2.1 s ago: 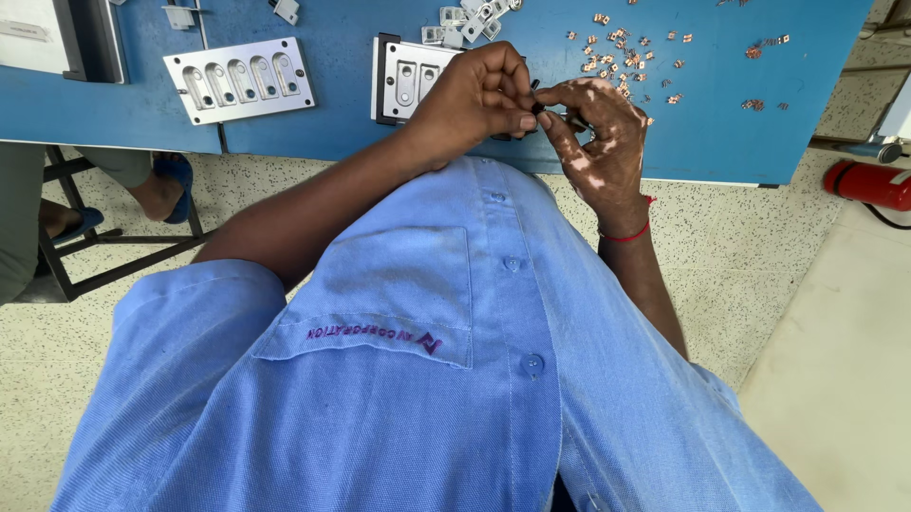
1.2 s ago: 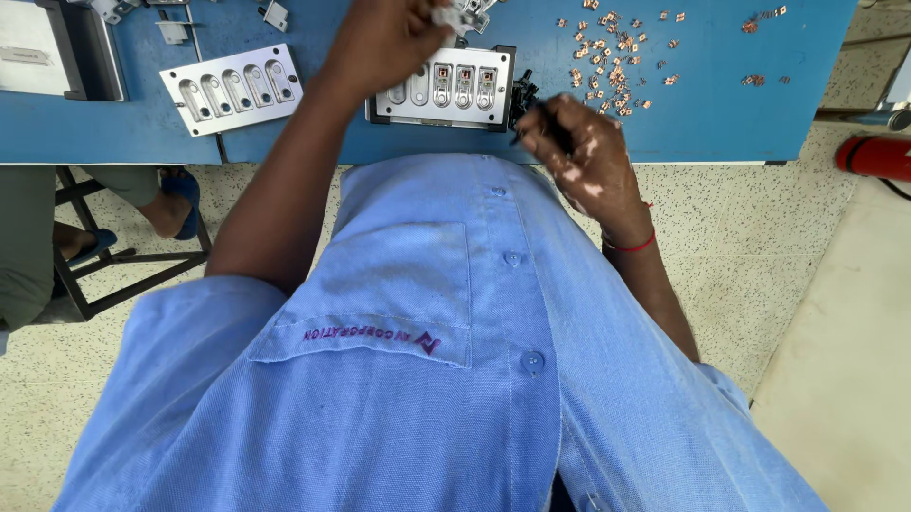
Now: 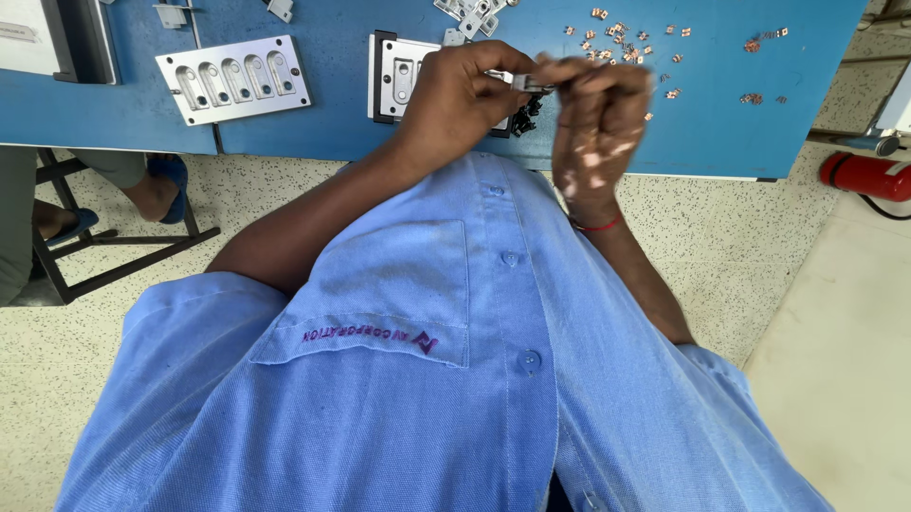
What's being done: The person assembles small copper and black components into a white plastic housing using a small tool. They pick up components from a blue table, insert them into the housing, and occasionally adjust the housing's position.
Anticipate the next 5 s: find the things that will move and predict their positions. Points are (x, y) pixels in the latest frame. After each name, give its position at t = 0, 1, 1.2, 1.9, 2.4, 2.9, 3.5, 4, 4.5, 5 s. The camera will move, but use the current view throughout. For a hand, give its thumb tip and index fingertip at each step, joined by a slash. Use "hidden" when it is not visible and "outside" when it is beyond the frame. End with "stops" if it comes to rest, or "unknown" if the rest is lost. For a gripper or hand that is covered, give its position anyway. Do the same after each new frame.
black tweezers: (572, 84) (577, 32) (572, 115) (639, 257) (587, 126) (571, 104) (556, 176) (533, 103) (593, 88) (577, 112)
white plastic housing: (524, 82) hidden hidden hidden hidden (399, 84) stops
white plastic housing: hidden hidden hidden hidden hidden hidden hidden (490, 94) (504, 95) (461, 86)
small black pin: hidden hidden hidden hidden hidden (535, 107) (513, 186) (504, 94) hidden hidden
left hand: (521, 98)/(529, 69) (451, 90)/(454, 66) (531, 84)/(538, 81) (622, 175)/(630, 175) (539, 92)/(540, 85) (524, 116)/(520, 103) (440, 40)/(441, 12) (495, 114)/(501, 88) (507, 109)/(513, 81) (506, 119)/(515, 93)
right hand: (578, 93)/(579, 80) (563, 37)/(573, 37) (572, 137)/(578, 134) (621, 269)/(621, 258) (557, 127)/(574, 117) (536, 113)/(554, 92) (512, 186)/(522, 184) (511, 90)/(513, 79) (590, 92)/(592, 82) (537, 108)/(530, 108)

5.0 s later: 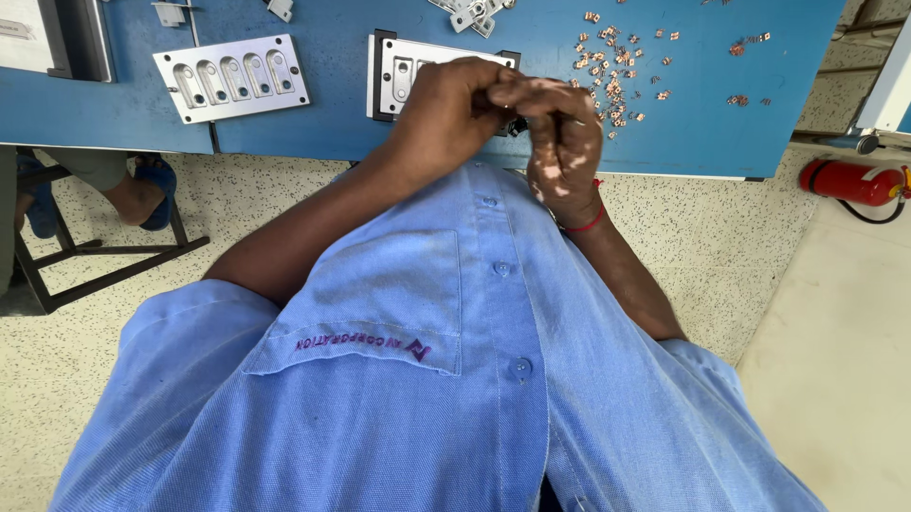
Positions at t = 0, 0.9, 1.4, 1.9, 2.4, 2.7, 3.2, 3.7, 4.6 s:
black tweezers: (573, 110) (557, 134) (559, 137) (552, 139) (565, 140) (600, 140) (556, 97) (592, 109) (572, 112)
five-slot metal jig plate: (438, 84) (438, 84) (331, 60) (37, 33) outside stops
five-slot metal jig plate: (231, 78) (231, 78) (231, 78) (231, 78) (254, 54) (259, 38) (417, 80) (425, 76) (425, 76)
white plastic housing: (460, 85) (391, 70) hidden hidden hidden hidden hidden hidden hidden
left hand: (505, 116)/(513, 92) (417, 133)/(410, 125) (305, 94)/(321, 105) outside (274, 90)/(241, 14) (251, 37)/(256, 2) (408, 94)/(421, 95) (495, 132)/(490, 127) (525, 119)/(521, 101)
right hand: (535, 106)/(528, 105) (546, 136)/(543, 143) (546, 142)/(538, 148) (544, 145)/(536, 150) (556, 143)/(549, 151) (590, 138)/(591, 138) (554, 103)/(563, 101) (576, 108)/(584, 109) (539, 118)/(564, 104)

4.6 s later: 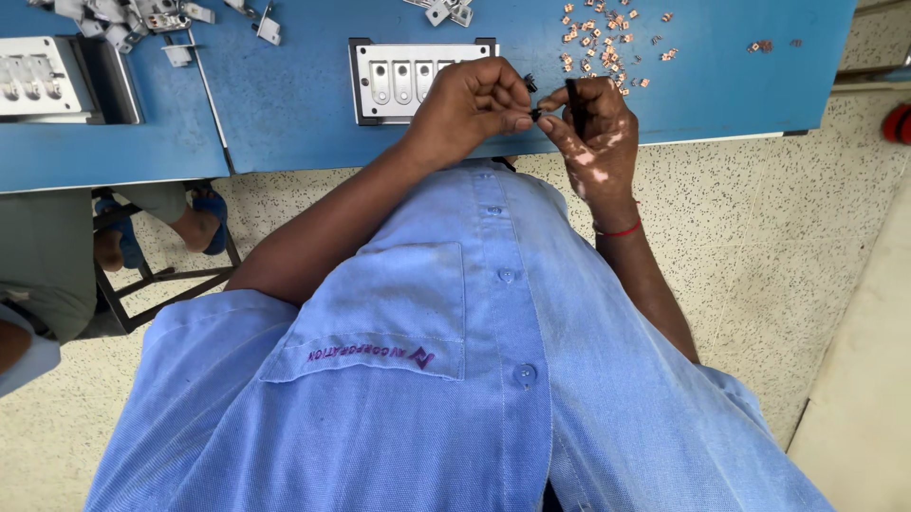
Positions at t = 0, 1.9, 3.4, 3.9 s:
black tweezers: (574, 107) (599, 98) hidden (669, 95)
white plastic housing: hidden (460, 15) (503, 106) (472, 87)
small black pin: (535, 114) (574, 98) hidden hidden
left hand: (526, 120)/(521, 103) (493, 17)/outside (515, 121)/(527, 92) (482, 104)/(469, 74)
right hand: (539, 117)/(564, 99) (581, 95)/(586, 93) (551, 109)/(551, 102) (654, 100)/(663, 86)

